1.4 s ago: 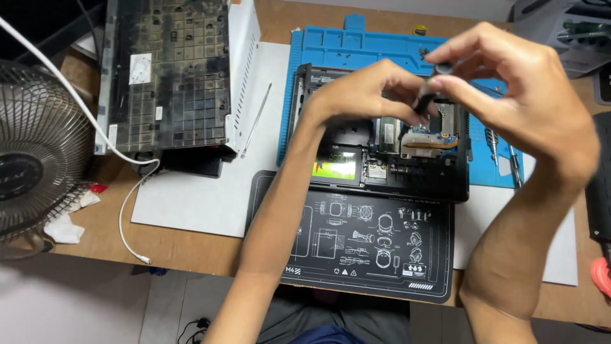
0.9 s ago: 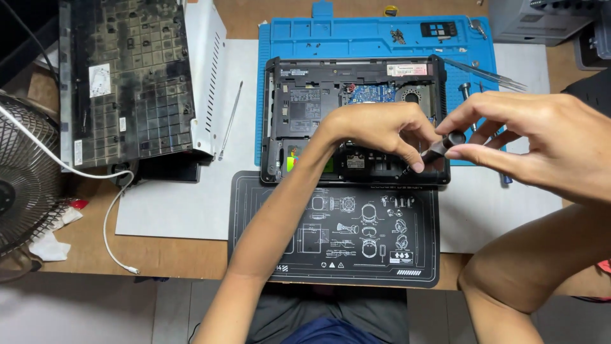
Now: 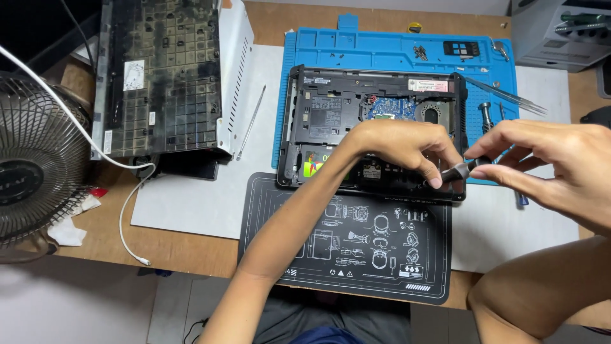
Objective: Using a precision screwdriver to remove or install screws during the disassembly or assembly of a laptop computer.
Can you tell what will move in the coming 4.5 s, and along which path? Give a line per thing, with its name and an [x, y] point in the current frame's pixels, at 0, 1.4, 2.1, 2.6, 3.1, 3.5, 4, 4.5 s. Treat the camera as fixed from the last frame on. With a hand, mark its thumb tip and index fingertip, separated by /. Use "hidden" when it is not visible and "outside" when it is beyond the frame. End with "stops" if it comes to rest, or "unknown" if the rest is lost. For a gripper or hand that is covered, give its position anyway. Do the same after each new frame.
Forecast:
black and grey precision screwdriver: [461, 171] [464, 149] [459, 148] [457, 169] [455, 173] [460, 171] [454, 173] [454, 166]
left hand: [441, 191]/[459, 192] [449, 171]/[452, 165] [445, 170]/[459, 164] [439, 192]/[444, 187] [436, 190]/[456, 192] [439, 188]/[464, 189] [436, 190]/[442, 187] [431, 186]/[436, 181]
right hand: [476, 178]/[472, 162] [477, 152]/[473, 140] [470, 149]/[469, 141] [471, 170]/[471, 157] [467, 178]/[468, 165] [473, 170]/[473, 168] [463, 173]/[469, 168] [441, 171]/[491, 147]

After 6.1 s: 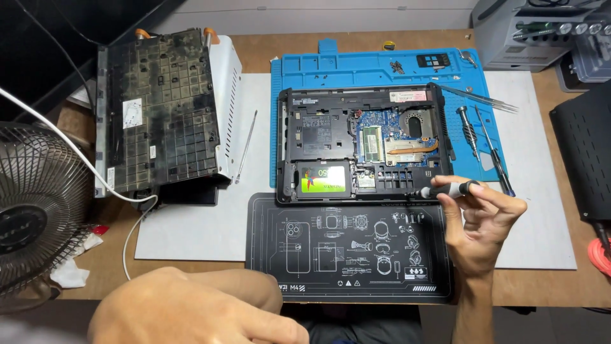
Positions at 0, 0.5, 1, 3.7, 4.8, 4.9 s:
black and grey precision screwdriver: [445, 191] [453, 183] [454, 187] [449, 174] [447, 173] [445, 177]
right hand: [439, 199]/[480, 193] [453, 192]/[488, 185] [452, 192]/[493, 190] [450, 180]/[483, 172] [437, 185]/[465, 171] [430, 189]/[463, 175]

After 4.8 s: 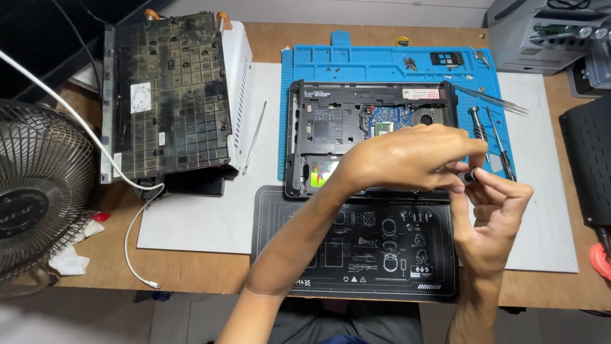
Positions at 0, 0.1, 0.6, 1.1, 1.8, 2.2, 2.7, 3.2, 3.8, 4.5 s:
black and grey precision screwdriver: [463, 178] [461, 182] [452, 186] [448, 183] [450, 187] [449, 181] [458, 180] [470, 182] [546, 33] [503, 41]
left hand: [458, 187]/[464, 171] [456, 188]/[465, 175] [440, 185]/[452, 170] [431, 185]/[444, 165] [424, 184]/[437, 162] [421, 184]/[433, 163] [419, 182]/[431, 161] [418, 183]/[427, 161] [391, 148]/[393, 132] [348, 114]/[335, 106]
right hand: [452, 190]/[483, 177] [444, 194]/[481, 182] [443, 190]/[485, 181] [441, 190]/[475, 181] [439, 194]/[478, 183] [446, 191]/[479, 178] [455, 188]/[492, 177] [468, 187]/[509, 180] [567, 25]/outside [509, 30]/[554, 1]

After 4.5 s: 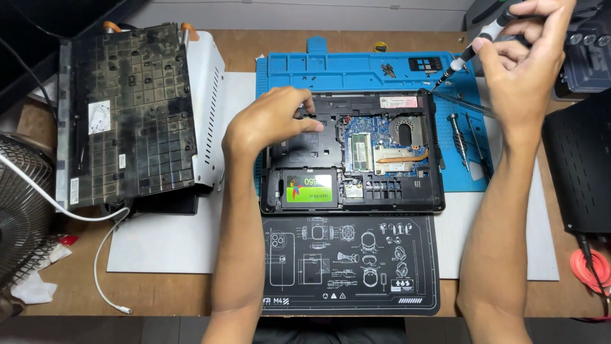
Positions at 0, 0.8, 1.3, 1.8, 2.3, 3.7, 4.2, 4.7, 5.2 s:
black and grey precision screwdriver: [473, 51] [470, 61] [466, 58] [465, 63] [463, 60] [462, 63] [463, 64] [463, 57] [427, 84]
left hand: [320, 127]/[309, 117] [315, 126]/[305, 114] [314, 126]/[304, 113] [313, 124]/[301, 111] [316, 125]/[305, 110] [336, 135]/[327, 116] stops
right hand: [478, 39]/[521, 11] [481, 36]/[514, 27] [484, 37]/[507, 23] [483, 33]/[525, 3] [485, 33]/[506, 17] [481, 36]/[507, 15] [478, 36]/[504, 25] [475, 35]/[495, 25] [437, 64]/[461, 51]

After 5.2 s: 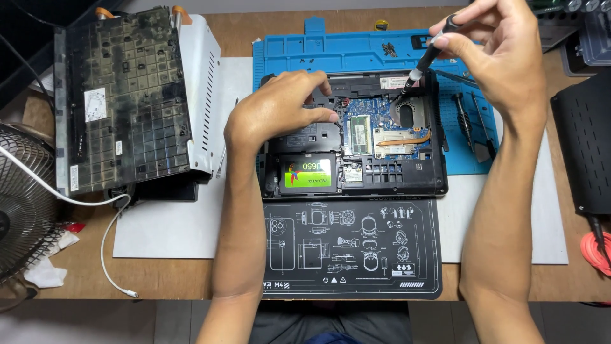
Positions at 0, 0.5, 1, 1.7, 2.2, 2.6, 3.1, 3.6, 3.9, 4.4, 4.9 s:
black and grey precision screwdriver: [427, 59] [417, 63] [417, 62] [419, 67] [420, 72] [432, 72] [429, 72] [417, 72] [422, 70] [418, 65] [418, 65]
left hand: [337, 118]/[327, 100] [336, 118]/[326, 99] [353, 118]/[345, 98] [352, 123]/[344, 105] [373, 116]/[369, 97] [422, 90]/[435, 62] [422, 90]/[408, 86] [421, 87]/[410, 88] [415, 87]/[412, 83] [412, 87]/[409, 85] [416, 87]/[407, 86]
right hand: [437, 38]/[462, 22] [424, 44]/[449, 28] [421, 46]/[445, 33] [413, 55]/[436, 23] [414, 68]/[444, 40] [432, 67]/[456, 47] [429, 72]/[434, 56] [415, 76]/[417, 59] [421, 70]/[421, 50] [418, 66]/[416, 52] [413, 68]/[413, 56]

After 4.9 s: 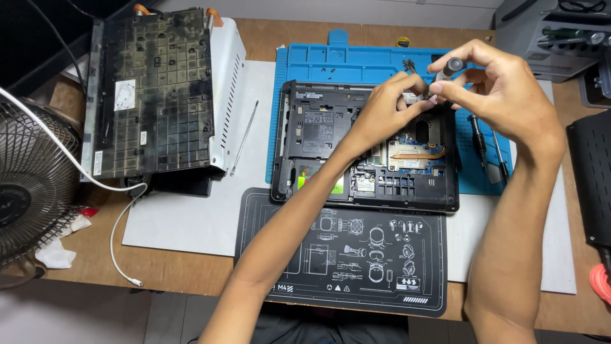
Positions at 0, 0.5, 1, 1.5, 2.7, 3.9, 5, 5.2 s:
black and grey precision screwdriver: [438, 82] [437, 83] [433, 86] [433, 86] [436, 87] [265, 188] [387, 72] [391, 69]
left hand: [434, 103]/[424, 102] [431, 102]/[420, 100] [435, 106]/[420, 104] [434, 107]/[421, 99] [403, 97]/[412, 92] [304, 56]/[314, 48] [331, 108]/[339, 105] [334, 106]/[335, 109]
right hand: [434, 85]/[434, 74] [430, 88]/[433, 75] [426, 93]/[429, 82] [428, 90]/[430, 79] [446, 79]/[443, 66] [273, 200]/[274, 186] [420, 49]/[449, 51] [425, 49]/[454, 52]

